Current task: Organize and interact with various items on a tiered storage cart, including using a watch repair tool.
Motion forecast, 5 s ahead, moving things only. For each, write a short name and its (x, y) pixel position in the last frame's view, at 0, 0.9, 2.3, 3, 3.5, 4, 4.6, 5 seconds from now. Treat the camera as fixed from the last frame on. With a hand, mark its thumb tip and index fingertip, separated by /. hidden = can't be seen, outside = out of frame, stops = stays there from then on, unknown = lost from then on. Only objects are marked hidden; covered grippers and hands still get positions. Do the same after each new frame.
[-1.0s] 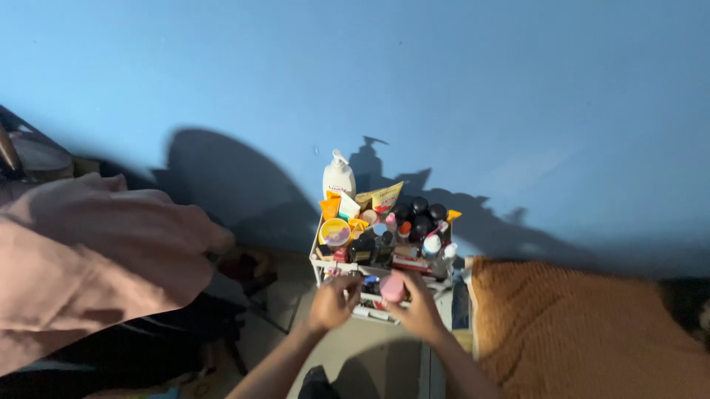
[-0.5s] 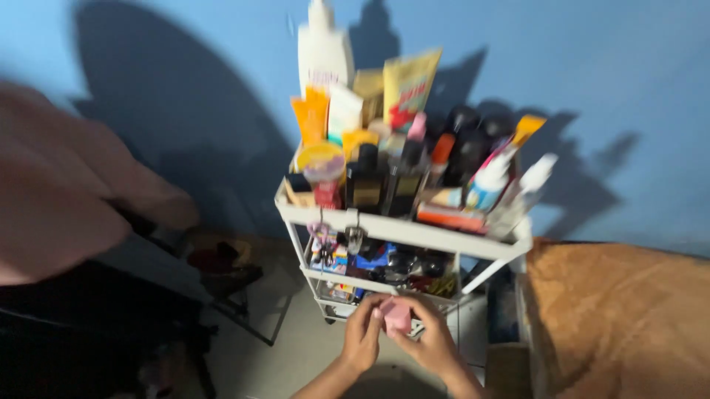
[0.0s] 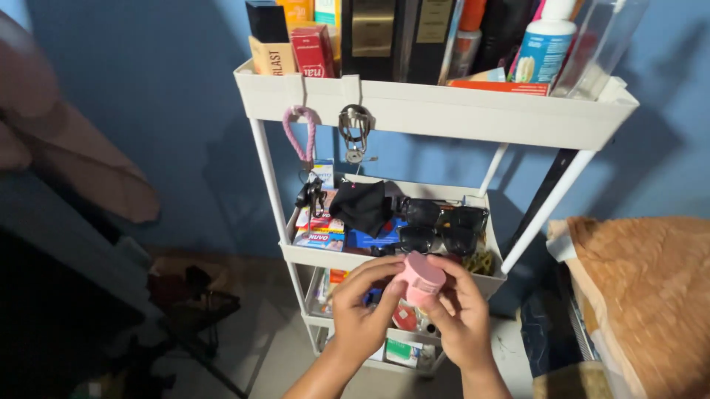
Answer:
small pink jar: (419, 278) (343, 222) (261, 171) hidden hidden hidden hidden hidden
beige foundation bottle with black cap: (271, 42) (271, 42) (271, 42) (237, 14) outside (210, 20) outside outside
small red cosmetic box: (313, 52) (313, 52) (313, 52) outside outside outside outside outside
white tiered storage cart: (422, 127) (422, 127) (422, 127) (422, 127) (422, 127) (422, 127) (422, 127) (374, 128)
left hand: (401, 283)/(400, 268) (332, 271)/(329, 260) (325, 262)/(327, 249) (235, 8)/outside outside (202, 20)/(199, 4) (180, 3)/outside (193, 78)/(196, 71)
right hand: (424, 299)/(435, 261) (341, 235)/(356, 207) (347, 217)/(344, 206) (265, 17)/outside outside outside outside (550, 84)/(587, 55)

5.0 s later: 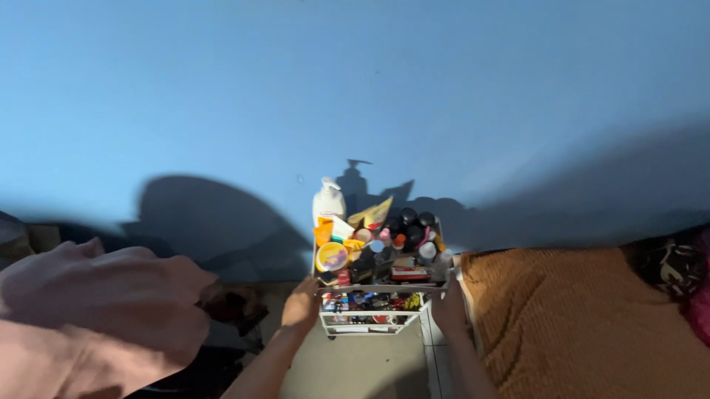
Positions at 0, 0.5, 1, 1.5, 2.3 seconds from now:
left hand: (322, 288)/(320, 281) (327, 292)/(323, 268) (334, 286)/(325, 264) (335, 284)/(328, 265) (358, 333)/(340, 286)
right hand: (438, 285)/(451, 269) (438, 280)/(441, 279) (431, 306)/(435, 311) (371, 305)/(374, 294) (392, 328)/(395, 324)

